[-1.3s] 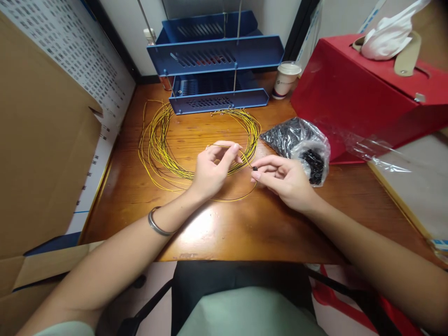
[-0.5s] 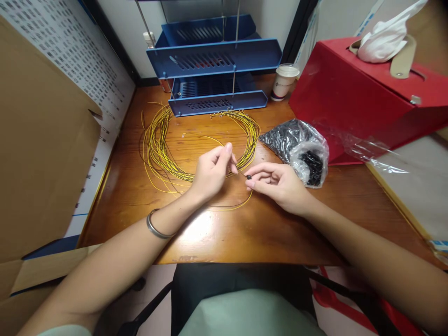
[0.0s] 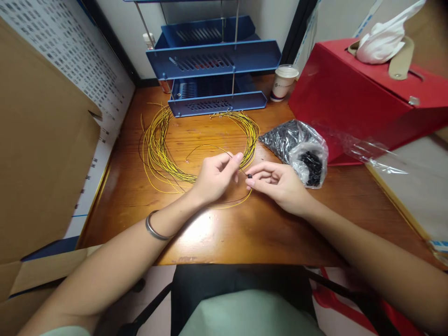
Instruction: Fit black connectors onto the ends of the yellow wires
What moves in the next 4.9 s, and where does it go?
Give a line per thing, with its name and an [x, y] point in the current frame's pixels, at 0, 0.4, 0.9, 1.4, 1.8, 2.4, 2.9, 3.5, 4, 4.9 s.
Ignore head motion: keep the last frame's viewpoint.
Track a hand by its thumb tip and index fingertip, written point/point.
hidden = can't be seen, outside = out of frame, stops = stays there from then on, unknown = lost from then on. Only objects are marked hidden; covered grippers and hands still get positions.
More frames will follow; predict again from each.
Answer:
loose yellow and black wire strand: [225, 152] [216, 153] [219, 164] [239, 168] [219, 160] [220, 167] [216, 154] [217, 157] [220, 157] [215, 171]
small black connector: [249, 175] [249, 175] [247, 178] [242, 194] [245, 186] [246, 183] [248, 179] [250, 178] [251, 183] [250, 186]
left hand: [247, 156]/[237, 180] [241, 151]/[233, 180] [245, 162]/[234, 181] [243, 168]/[221, 184] [247, 155]/[227, 183] [246, 161]/[222, 184] [241, 152]/[226, 180] [247, 158]/[232, 180] [257, 166]/[245, 187] [256, 168]/[251, 185]
right hand: [243, 185]/[245, 178] [243, 184]/[245, 177] [241, 187]/[244, 182] [241, 201]/[239, 199] [238, 195]/[241, 189] [239, 192]/[242, 187] [242, 186]/[244, 182] [243, 184]/[247, 180] [244, 192]/[247, 184] [243, 194]/[246, 188]

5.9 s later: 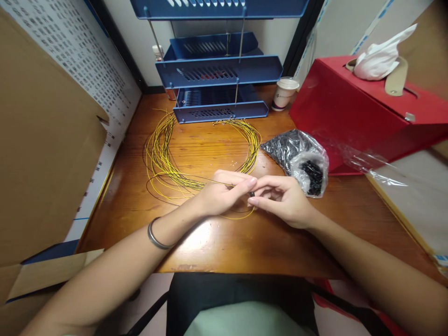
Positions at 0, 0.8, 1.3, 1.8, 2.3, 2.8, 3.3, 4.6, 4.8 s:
loose yellow and black wire strand: [216, 182] [217, 177] [214, 167] [213, 162] [217, 155] [220, 159] [218, 162] [219, 152] [215, 151]
small black connector: [252, 193] [255, 184] [254, 183] [255, 181] [255, 181] [254, 183] [254, 182] [255, 180] [255, 179]
left hand: [261, 181]/[243, 208] [251, 170]/[239, 194] [239, 158]/[235, 184] [243, 158]/[234, 184] [247, 163]/[238, 186] [250, 164]/[239, 188] [252, 168]/[242, 192] [252, 167]/[243, 185] [245, 161]/[239, 181]
right hand: [246, 201]/[244, 196] [247, 191]/[249, 186] [249, 189]/[248, 184] [250, 187]/[249, 182] [250, 186]/[249, 181] [249, 188]/[248, 182] [249, 188]/[248, 183] [250, 186]/[248, 182] [250, 185]/[249, 181]

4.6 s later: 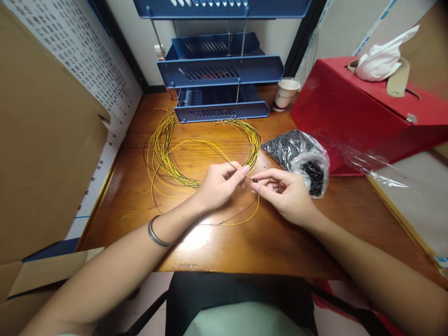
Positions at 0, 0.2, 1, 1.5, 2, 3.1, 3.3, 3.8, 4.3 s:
loose yellow and black wire strand: [220, 151] [216, 151] [224, 134] [225, 136] [223, 138] [220, 146] stops
small black connector: [255, 180] [256, 179] [285, 153] [285, 154] [266, 163] [254, 176] stops
left hand: [252, 167]/[244, 185] [245, 160]/[240, 181] [256, 190]/[242, 193] [259, 199]/[247, 201] [249, 173]/[247, 183] [251, 173]/[249, 177] [250, 170]/[246, 176] [248, 168]/[248, 173] [247, 168]/[245, 173]
right hand: [251, 186]/[248, 182] [251, 184]/[249, 180] [278, 157]/[282, 152] [278, 157]/[283, 152] [264, 167]/[264, 165] [253, 180]/[248, 177] stops

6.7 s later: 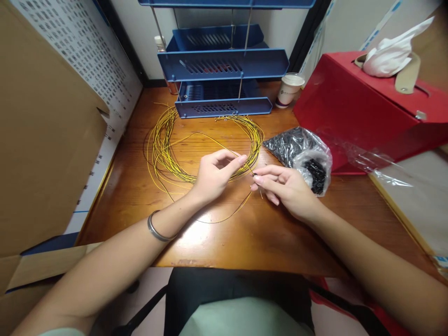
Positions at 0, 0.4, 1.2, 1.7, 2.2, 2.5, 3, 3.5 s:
loose yellow and black wire strand: [216, 141] [214, 140] [213, 138] [217, 141] [217, 140] [218, 145] [221, 146] [238, 145]
small black connector: [255, 174] [255, 176] [274, 159] [310, 154] [314, 162] hidden hidden hidden
left hand: [252, 159]/[245, 167] [247, 151]/[240, 161] [246, 148]/[240, 163] [250, 154]/[243, 169] [249, 157]/[243, 172] [253, 161]/[246, 177] [260, 173]/[257, 184] [250, 204]/[238, 198]
right hand: [252, 179]/[249, 177] [253, 179]/[249, 178] [277, 164]/[275, 160] [314, 160]/[312, 155] [322, 165]/[314, 163] [292, 161]/[287, 155] [261, 189]/[250, 189] [314, 153]/[310, 145]

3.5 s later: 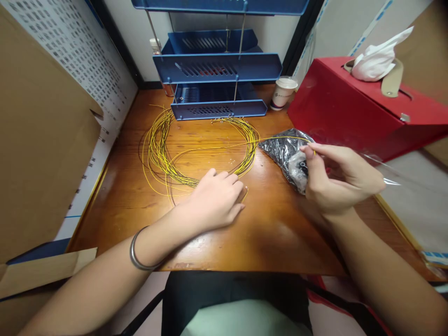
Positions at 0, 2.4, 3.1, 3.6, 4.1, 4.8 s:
coiled bundle of yellow and black wires: [162, 168] [162, 168] [170, 172] [160, 173] [163, 201] [137, 217]
loose yellow and black wire strand: [234, 147] [179, 140] hidden hidden hidden hidden
left hand: [246, 205]/[235, 199] [133, 95]/[108, 80] [164, 149]/[172, 137] [233, 190]/[221, 178] [186, 192]/[181, 190] [229, 191]/[223, 183]
right hand: [307, 154]/[303, 146] [221, 138]/[219, 132] [226, 179]/[226, 178] [241, 138]/[249, 129] [245, 141]/[244, 135] [254, 156]/[247, 150]

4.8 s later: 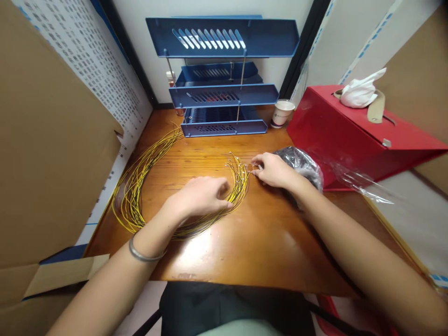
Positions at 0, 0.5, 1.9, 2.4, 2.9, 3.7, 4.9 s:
left hand: [230, 205]/[225, 197] [246, 200]/[228, 194] [243, 188]/[237, 185] [257, 206]/[255, 206] [251, 189]/[250, 199] [254, 194]/[253, 199] [258, 198]/[241, 213]
right hand: [254, 171]/[248, 165] [254, 170]/[248, 163] [253, 166]/[253, 170] [260, 171]/[261, 176] [254, 178]/[256, 182] [250, 187]/[248, 190] [251, 184]/[254, 189]

